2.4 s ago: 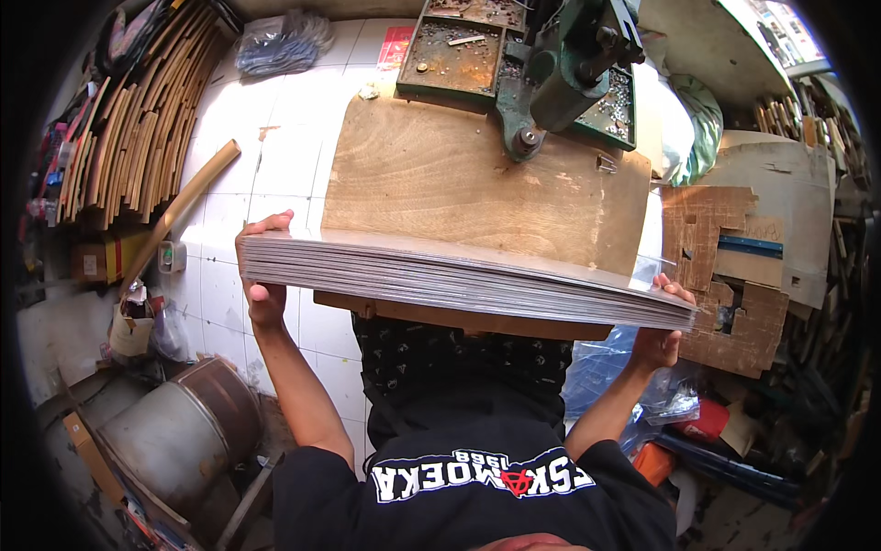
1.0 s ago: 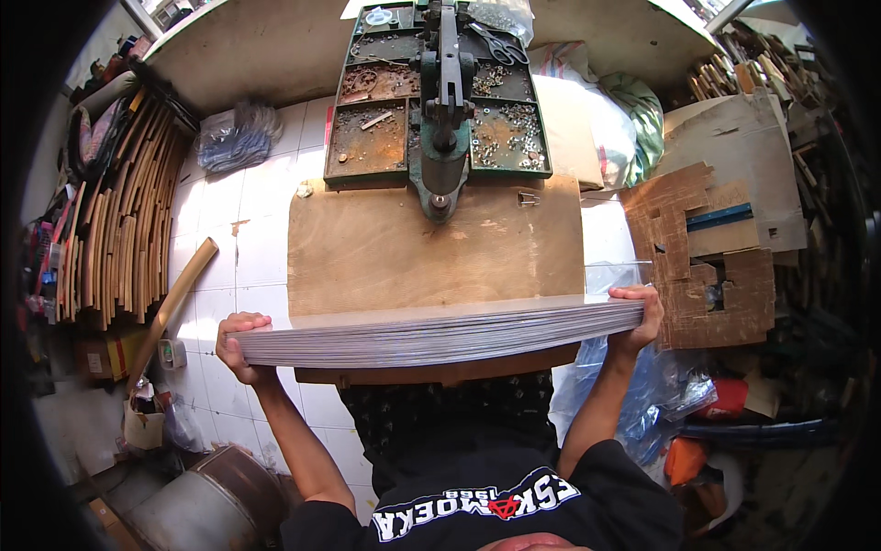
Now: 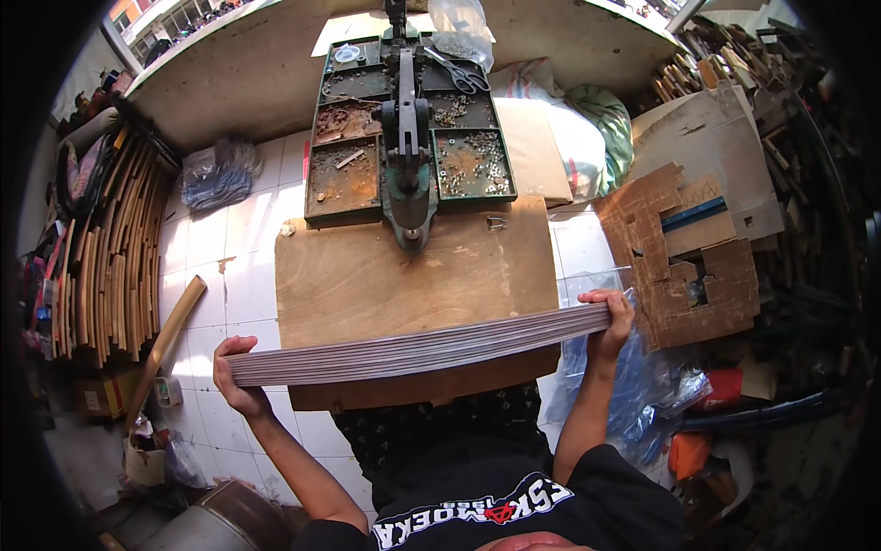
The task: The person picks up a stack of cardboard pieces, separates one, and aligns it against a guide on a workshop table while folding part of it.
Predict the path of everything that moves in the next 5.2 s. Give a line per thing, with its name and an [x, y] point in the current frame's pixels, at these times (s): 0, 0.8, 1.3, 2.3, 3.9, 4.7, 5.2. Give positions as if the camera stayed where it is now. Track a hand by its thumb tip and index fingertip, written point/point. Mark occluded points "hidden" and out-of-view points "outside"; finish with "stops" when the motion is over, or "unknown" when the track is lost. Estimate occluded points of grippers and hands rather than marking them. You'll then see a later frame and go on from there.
stack of red printed cardboard strips: [427, 350] [424, 355] [424, 356] [422, 356] [419, 291] stops
left hand: [219, 360]/[235, 341] [213, 390]/[246, 355] [226, 401]/[245, 351] [222, 396]/[239, 353] [248, 266]/[263, 300] [231, 267]/[256, 277] [255, 283]/[272, 290]
right hand: [615, 295]/[596, 299] [646, 311]/[594, 305] [641, 327]/[588, 302] [640, 323]/[596, 303] [590, 222]/[581, 254] [604, 243]/[581, 244] [595, 252]/[575, 252]

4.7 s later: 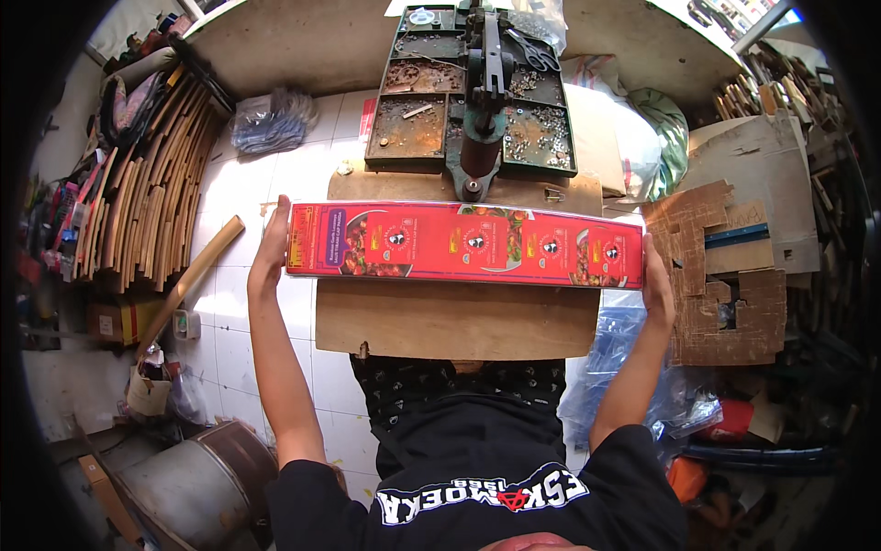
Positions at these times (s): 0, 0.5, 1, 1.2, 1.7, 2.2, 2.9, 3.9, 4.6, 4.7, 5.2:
stack of red printed cardboard strips: [468, 244] [466, 248] [465, 252] [463, 265] [443, 282] [445, 307] [455, 310] stops
left hand: [279, 196]/[301, 213] [302, 213]/[316, 226] [298, 217]/[312, 228] [290, 228]/[304, 239] [305, 247]/[317, 260] [316, 272]/[322, 284] [293, 275]/[310, 285] [278, 285]/[294, 296] [278, 289]/[290, 297] [278, 289]/[289, 296] [276, 298]/[271, 289]
right hand: [649, 234]/[626, 232] [641, 240]/[620, 238] [639, 243]/[619, 243] [635, 254]/[615, 254] [639, 280]/[622, 276] [651, 303]/[632, 295] [643, 302]/[625, 297] [621, 305]/[612, 295] [620, 309]/[615, 299] [620, 310]/[615, 301] [618, 315]/[630, 299]

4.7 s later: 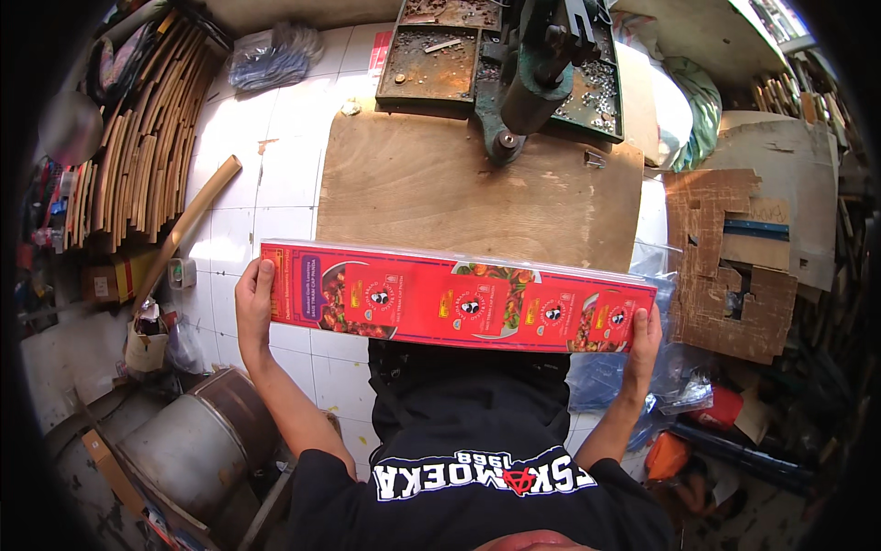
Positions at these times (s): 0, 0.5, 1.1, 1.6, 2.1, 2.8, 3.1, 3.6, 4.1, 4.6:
single red cardboard strip with grey back: hidden hidden [450, 305] [477, 332] [460, 350] [551, 326] [554, 305] [540, 312] [632, 321] [598, 290]
left hand: [266, 260]/[280, 263] [264, 270]/[259, 256] [241, 279]/[231, 259] [216, 311]/[211, 283] [228, 313]/[207, 281] [456, 197]/[455, 177] [471, 169]/[471, 160] [486, 230]/[444, 176] [486, 543]/outside [488, 258]/[490, 174]
right hand: [642, 308]/[637, 293] [640, 312]/[654, 295] [643, 313]/[656, 297] [703, 348]/[694, 325] [727, 427]/[693, 415] [580, 349]/[598, 301] [589, 329]/[605, 281] [584, 356]/[599, 313] [646, 359]/[572, 344] [613, 347]/[612, 310]

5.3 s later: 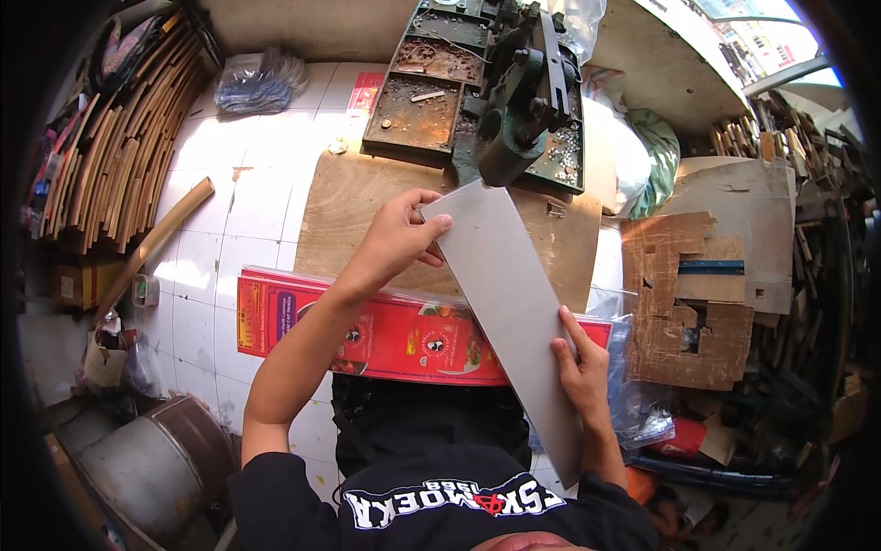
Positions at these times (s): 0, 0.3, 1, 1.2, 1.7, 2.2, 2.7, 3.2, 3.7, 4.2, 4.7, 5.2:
single red cardboard strip with grey back: [519, 320] [518, 319] [517, 319] [519, 319] [517, 320] [518, 321] [517, 320] [517, 319] [517, 318] [517, 318] [520, 321] [542, 339]
right hand: [557, 340]/[565, 309] [556, 341]/[564, 310] [554, 339]/[561, 309] [555, 338]/[564, 307] [555, 339]/[564, 307] [553, 337]/[563, 306] [554, 337]/[563, 306] [553, 337]/[562, 306] [553, 337]/[561, 306] [554, 339]/[562, 308] [555, 337]/[564, 306] [578, 374]/[590, 349]

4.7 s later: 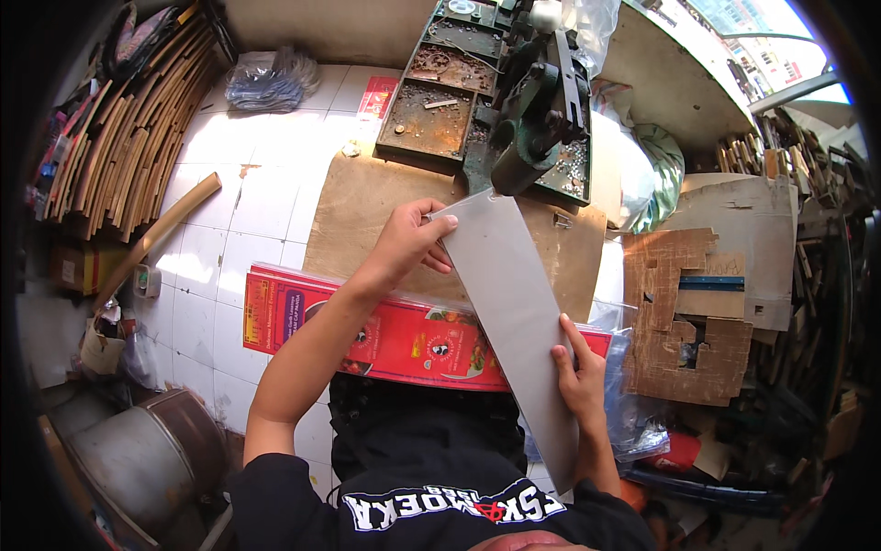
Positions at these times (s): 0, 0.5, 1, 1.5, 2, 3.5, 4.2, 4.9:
single red cardboard strip with grey back: [523, 329] [544, 347] [590, 317] [597, 309] [602, 308] [479, 335] stops
left hand: [455, 216]/[455, 222] [475, 260]/[470, 259] [470, 269]/[486, 221] [450, 278]/[492, 237] [473, 272]/[483, 255] [388, 234]/[396, 237] [388, 240]/[398, 239] [394, 230]/[409, 230]
right hand: [556, 346]/[566, 316] [578, 384]/[590, 359] [638, 361]/[636, 352] [636, 355]/[631, 345] [634, 354]/[629, 342] [541, 168]/[550, 170] [490, 201]/[496, 194] [505, 221]/[505, 199]

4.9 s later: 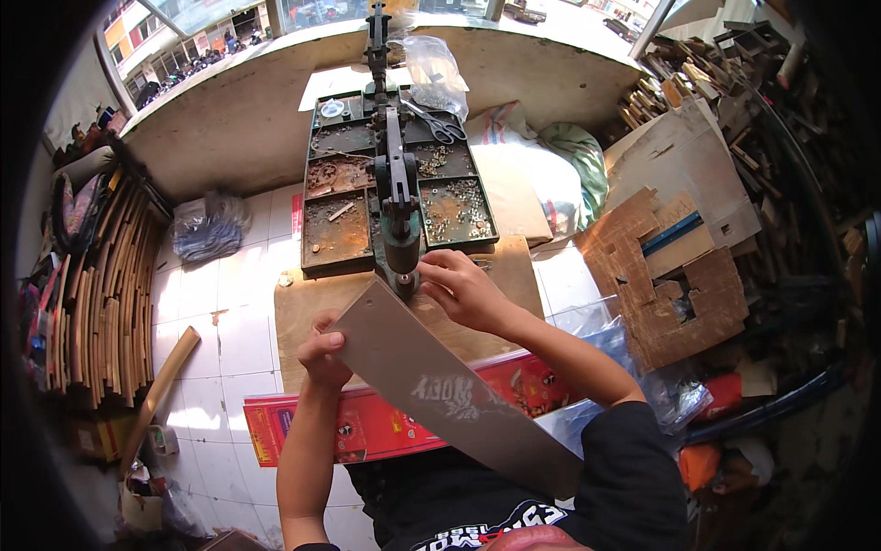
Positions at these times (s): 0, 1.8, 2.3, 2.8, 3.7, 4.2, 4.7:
single red cardboard strip with grey back: [443, 393] [486, 368] stops
left hand: [333, 337]/[346, 332] [395, 288]/[399, 286] [397, 290]/[402, 287] [401, 292]/[402, 290] [394, 288]/[400, 294] stops
right hand: [424, 291]/[416, 273] [512, 367]/[510, 322] stops

